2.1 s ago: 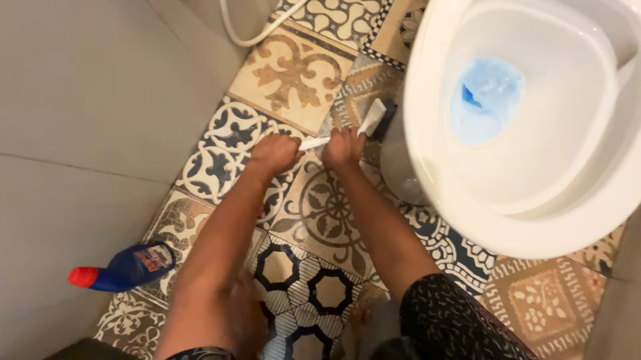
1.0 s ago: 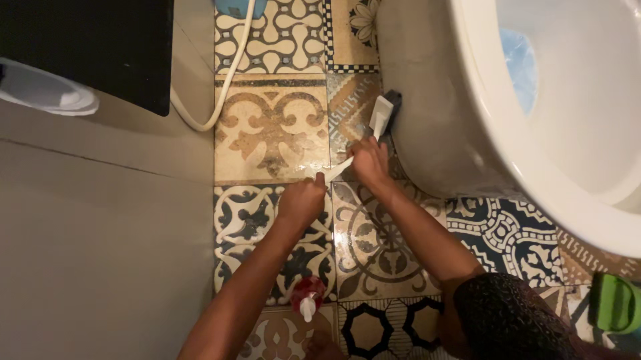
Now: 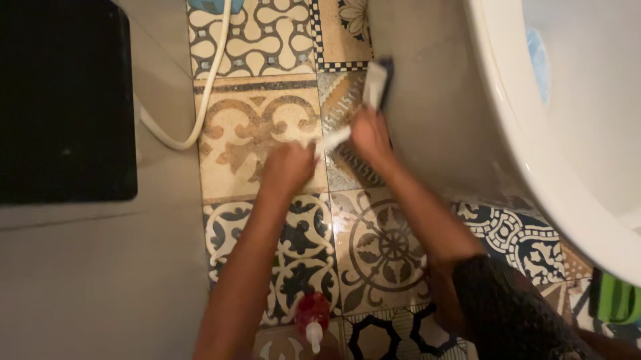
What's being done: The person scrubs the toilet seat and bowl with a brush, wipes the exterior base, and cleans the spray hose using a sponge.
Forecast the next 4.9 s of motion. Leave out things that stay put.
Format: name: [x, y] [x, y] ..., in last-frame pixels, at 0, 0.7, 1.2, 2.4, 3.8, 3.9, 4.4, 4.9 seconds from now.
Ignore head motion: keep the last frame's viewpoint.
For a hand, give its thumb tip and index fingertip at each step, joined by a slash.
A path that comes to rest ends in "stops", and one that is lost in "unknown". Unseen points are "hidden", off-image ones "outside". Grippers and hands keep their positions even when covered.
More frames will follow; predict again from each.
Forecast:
white long-handled scrub brush: [356, 128] [362, 159] [363, 160] [363, 142] [349, 98] [352, 111] [352, 87] [351, 86]
left hand: [317, 155]/[308, 150] [316, 177]/[307, 173] [328, 168]/[324, 169] [332, 161]/[322, 159] [324, 135]/[320, 130] [327, 143]/[320, 135] [325, 126]/[319, 104] [328, 124]/[323, 109]
right hand: [355, 125]/[354, 123] [358, 157]/[357, 153] [367, 156]/[366, 150] [366, 145]/[365, 137] [339, 114]/[340, 109] [340, 123]/[341, 118] [345, 90]/[344, 90] [345, 90]/[345, 90]

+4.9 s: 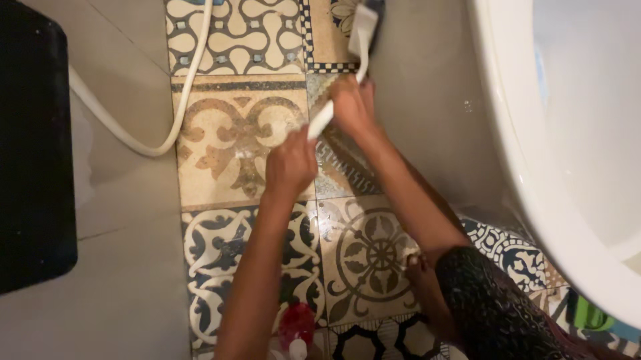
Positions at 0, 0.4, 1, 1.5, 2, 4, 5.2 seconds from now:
white long-handled scrub brush: [340, 98] [335, 66] [337, 59] [336, 42] [337, 56] [349, 181] [498, 287]
white spray hose with nozzle: [154, 152] [154, 152] [154, 152] [154, 152] [154, 152] outside [263, 212]
left hand: [314, 139]/[310, 122] [317, 125]/[307, 113] [316, 84]/[311, 84] [311, 91]/[310, 83] [303, 107]/[304, 102] outside [431, 273]/[414, 261]
right hand: [333, 100]/[332, 100] [334, 68]/[334, 69] [335, 64]/[336, 57] [332, 47]/[336, 43] [332, 54]/[333, 54] [345, 155]/[339, 149] [498, 294]/[500, 280]

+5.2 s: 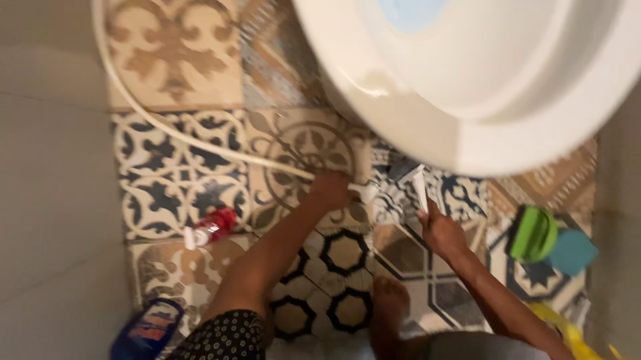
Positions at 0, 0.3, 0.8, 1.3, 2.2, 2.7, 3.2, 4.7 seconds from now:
white long-handled scrub brush: [426, 208] [439, 219] [414, 227] [401, 205] [416, 191] [394, 165] [370, 137] [443, 219]
white spray hose with nozzle: [175, 133] [207, 130] [244, 165] [290, 176] [282, 176] [277, 166] [272, 169] [275, 183]
left hand: [358, 196]/[344, 187] [375, 199]/[373, 188] [364, 208]/[354, 199] [357, 229]/[335, 218] [358, 234]/[337, 225] [356, 237]/[341, 230] [356, 239]/[340, 232] [363, 246]/[353, 244]
right hand: [423, 214]/[429, 202] [436, 232]/[435, 222] [416, 233]/[415, 227] [403, 220]/[398, 200] [348, 205]/[330, 181] [330, 183]/[313, 162] [319, 177]/[297, 159] [379, 223]/[346, 204]

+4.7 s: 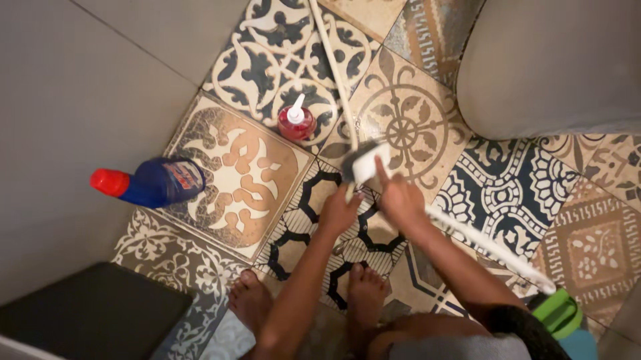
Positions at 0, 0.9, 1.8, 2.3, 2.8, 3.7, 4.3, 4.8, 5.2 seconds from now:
white long-handled scrub brush: [448, 220] [433, 139] [427, 101] [434, 95] [394, 156] [416, 145] [462, 61] [465, 35] outside
white spray hose with nozzle: [340, 85] [344, 75] [332, 68] [337, 55] [322, 96] [334, 78] [347, 9] outside [339, 23]
red pump soap bottle: [295, 122] [295, 122] [295, 122] [295, 122] [293, 114] [233, 99] stops
left hand: [361, 195]/[352, 189] [335, 181]/[334, 162] [340, 168]/[337, 159] [336, 167]/[333, 160] [301, 106]/[280, 96] [337, 134]/[331, 116] [325, 135]/[326, 112] [343, 94]/[339, 85] [344, 97]/[338, 84]
right hand: [392, 185]/[381, 149] [366, 127]/[360, 102] [358, 101]/[347, 81] [363, 87]/[351, 65] [394, 167]/[397, 134] [408, 142]/[408, 142] [368, 49]/[385, 53] [347, 53]/[368, 50] [340, 16]/[359, 14]

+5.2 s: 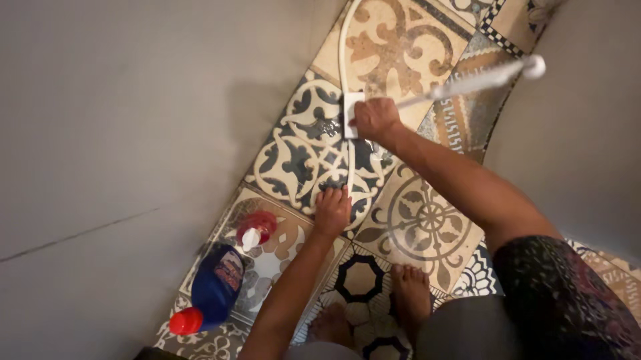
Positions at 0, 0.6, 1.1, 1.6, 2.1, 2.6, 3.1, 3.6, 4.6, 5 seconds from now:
white long-handled scrub brush: [439, 92] [435, 98] [454, 110] [436, 82] [430, 67] [454, 131] [450, 109] [460, 87] [423, 94] [428, 93]
white spray hose with nozzle: [349, 130] [342, 144] [342, 139] [341, 138] [340, 135] [343, 100] [353, 99] [353, 119] [388, 39] [373, 41]
left hand: [351, 200]/[346, 187] [346, 199]/[342, 185] [346, 199]/[341, 185] [344, 200]/[340, 186] [336, 201]/[335, 199] [345, 164]/[333, 154] [344, 171]/[336, 176] [343, 172]/[335, 182] [333, 152]/[324, 149] [360, 81]/[356, 78]
right hand: [350, 124]/[367, 123] [343, 132]/[357, 129] [352, 119]/[367, 116] [335, 99]/[353, 96] [337, 113]/[355, 110] [351, 138]/[365, 131] [360, 131]/[366, 122] [371, 102]/[377, 95] [375, 83]/[385, 75] [379, 54]/[387, 65]

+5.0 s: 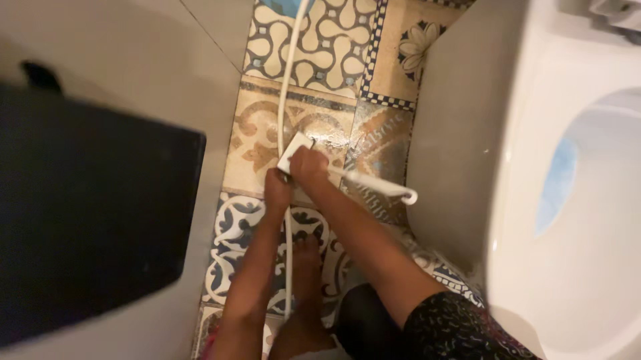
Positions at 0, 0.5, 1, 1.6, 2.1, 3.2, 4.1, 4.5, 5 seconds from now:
white long-handled scrub brush: [347, 174] [340, 178] [341, 170] [351, 174] [358, 133] [345, 155] [364, 159] [364, 132] [373, 117]
white spray hose with nozzle: [281, 140] [266, 148] [306, 182] [286, 168] [297, 155] [273, 141] [289, 111] [294, 116] [290, 128]
left hand: [284, 180]/[281, 177] [282, 176]/[276, 172] [300, 205]/[299, 207] [285, 178]/[290, 185] [296, 183]/[299, 192] [273, 174]/[268, 173] [276, 173]/[272, 170] [282, 173]/[283, 182] [283, 169]/[285, 181]
right hand: [287, 160]/[300, 163] [276, 153]/[291, 154] [291, 129]/[307, 132] [288, 144]/[303, 149] [307, 90]/[320, 101] [289, 117]/[299, 126] [296, 136]/[305, 136] [309, 75]/[319, 85] [309, 88]/[319, 92]

